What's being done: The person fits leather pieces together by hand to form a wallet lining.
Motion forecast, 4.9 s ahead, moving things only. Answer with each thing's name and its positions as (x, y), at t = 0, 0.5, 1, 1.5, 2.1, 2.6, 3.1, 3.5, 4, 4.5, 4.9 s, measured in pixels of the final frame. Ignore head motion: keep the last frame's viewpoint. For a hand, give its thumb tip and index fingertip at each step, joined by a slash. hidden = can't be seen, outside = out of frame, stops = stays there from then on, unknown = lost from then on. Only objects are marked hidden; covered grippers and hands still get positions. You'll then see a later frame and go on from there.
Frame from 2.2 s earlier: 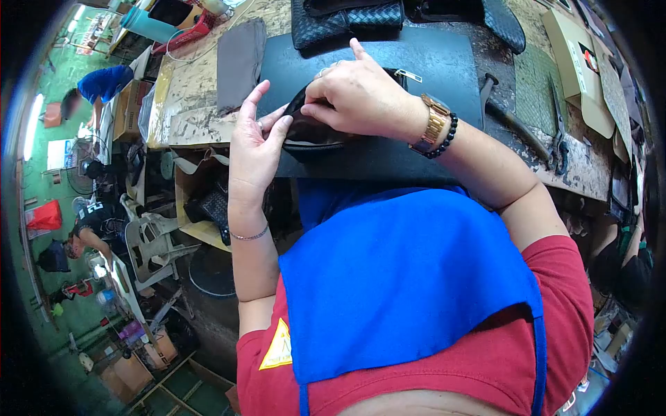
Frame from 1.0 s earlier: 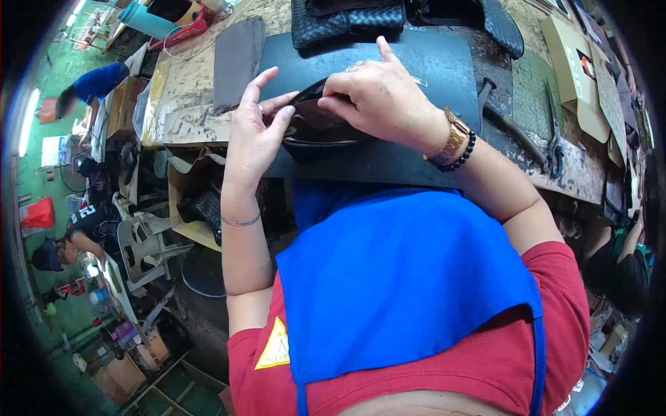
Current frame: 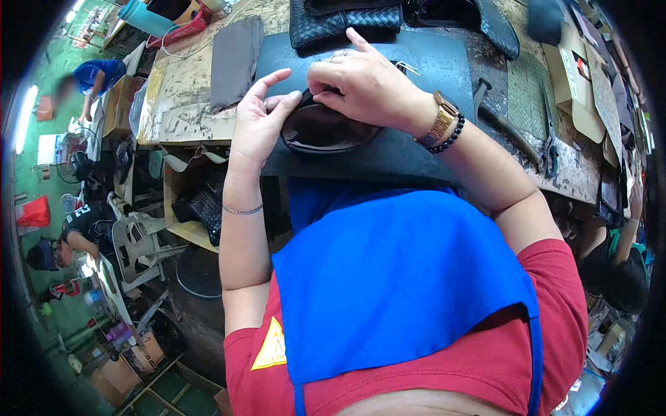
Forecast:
black woven leather zip pouch with brown lining: (335, 119) (336, 118) (339, 121) (339, 122) (340, 123) (339, 124) (350, 126) stops
left hand: (299, 96)/(289, 73) (301, 94)/(292, 67) (302, 97)/(293, 69) (296, 105)/(284, 79) (298, 105)/(286, 84) (294, 108)/(282, 86) (314, 128)/(292, 105) (300, 130)/(284, 98) (300, 131)/(288, 92) stops
right hand: (319, 93)/(322, 88) (316, 99)/(314, 98) (319, 105)/(306, 95) (313, 106)/(302, 98) (314, 111)/(305, 111) (306, 115)/(299, 115) (324, 121)/(321, 103) (324, 115)/(323, 106) (322, 102)/(324, 96) stops

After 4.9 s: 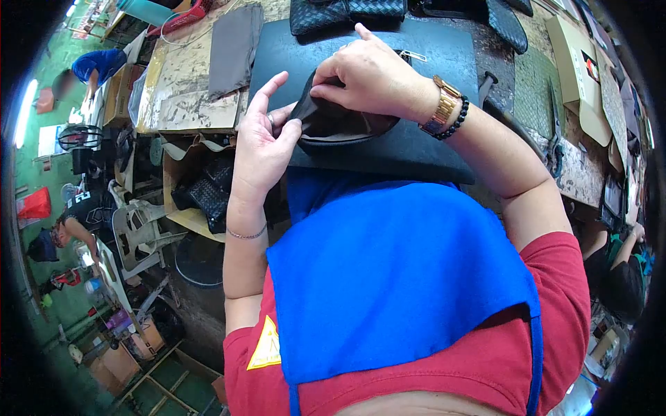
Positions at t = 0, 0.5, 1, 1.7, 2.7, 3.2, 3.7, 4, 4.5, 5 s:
black woven leather zip pouch with brown lining: (343, 114) (339, 110) (342, 105) (346, 113) (356, 98) (353, 97) (350, 96) (349, 96) (353, 99) (358, 94)
left hand: (300, 119)/(285, 75) (299, 98)/(287, 63) (304, 97)/(292, 58) (317, 93)/(307, 57) (327, 79)/(327, 39) (328, 69)/(319, 32) (331, 70)/(321, 34) (331, 71)/(322, 35) (346, 64)/(337, 29) (353, 62)/(350, 23)
right hand: (320, 95)/(322, 85) (330, 88)/(338, 79) (340, 75)/(347, 72) (340, 76)/(349, 73) (367, 58)/(375, 53) (363, 60)/(371, 54) (362, 54)/(370, 48) (362, 54)/(370, 49) (368, 57)/(375, 52) (384, 47)/(390, 45)

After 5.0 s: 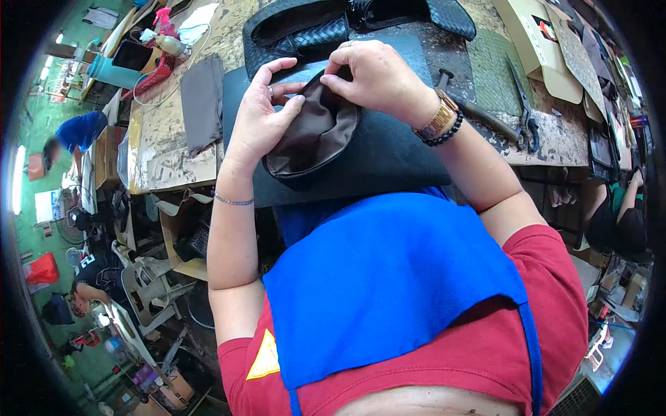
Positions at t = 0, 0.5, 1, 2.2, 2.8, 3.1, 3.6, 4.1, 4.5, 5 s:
left hand: (304, 100)/(294, 63) (312, 94)/(304, 61) (280, 92)/(272, 70) (272, 107)/(284, 97) (272, 102)/(271, 84) (274, 102)/(268, 79) (273, 101)/(272, 88) (281, 93)/(278, 85) (284, 88)/(280, 87) (294, 84)/(292, 77)
right hand: (328, 80)/(334, 75) (329, 77)/(334, 74) (316, 78)/(305, 51) (294, 85)/(288, 84) (298, 93)/(302, 84) (293, 85)/(299, 75) (290, 87)/(295, 77) (291, 81)/(297, 72) (301, 77)/(302, 59) (318, 72)/(313, 53)

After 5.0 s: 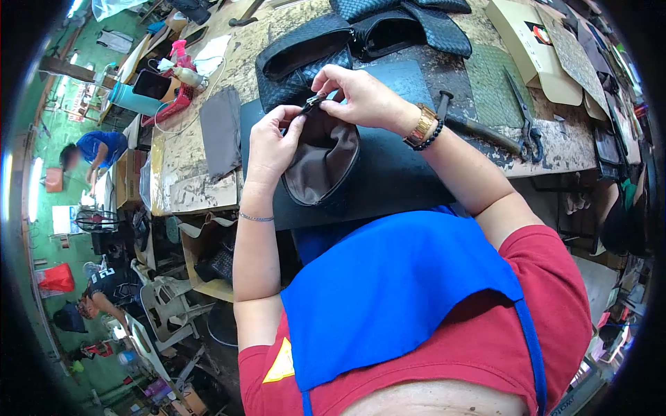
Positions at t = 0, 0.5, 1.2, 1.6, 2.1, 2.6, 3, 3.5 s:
black woven leather zip pouch with brown lining: (322, 158) (320, 157) (297, 157) (299, 157) (309, 195) (254, 144) (256, 141) (257, 150)
left hand: (304, 117)/(301, 111) (308, 110)/(306, 100) (287, 158)/(270, 144) (321, 198)/(314, 190) (243, 186)/(258, 156) (267, 175)/(249, 157) (267, 174)/(250, 156) (276, 180)/(265, 159)
right hand: (324, 105)/(318, 88) (323, 104)/(318, 96) (339, 200)/(322, 182) (333, 193)/(327, 182) (335, 198)/(334, 188) (277, 198)/(257, 151) (280, 168)/(275, 158) (284, 172)/(282, 170)

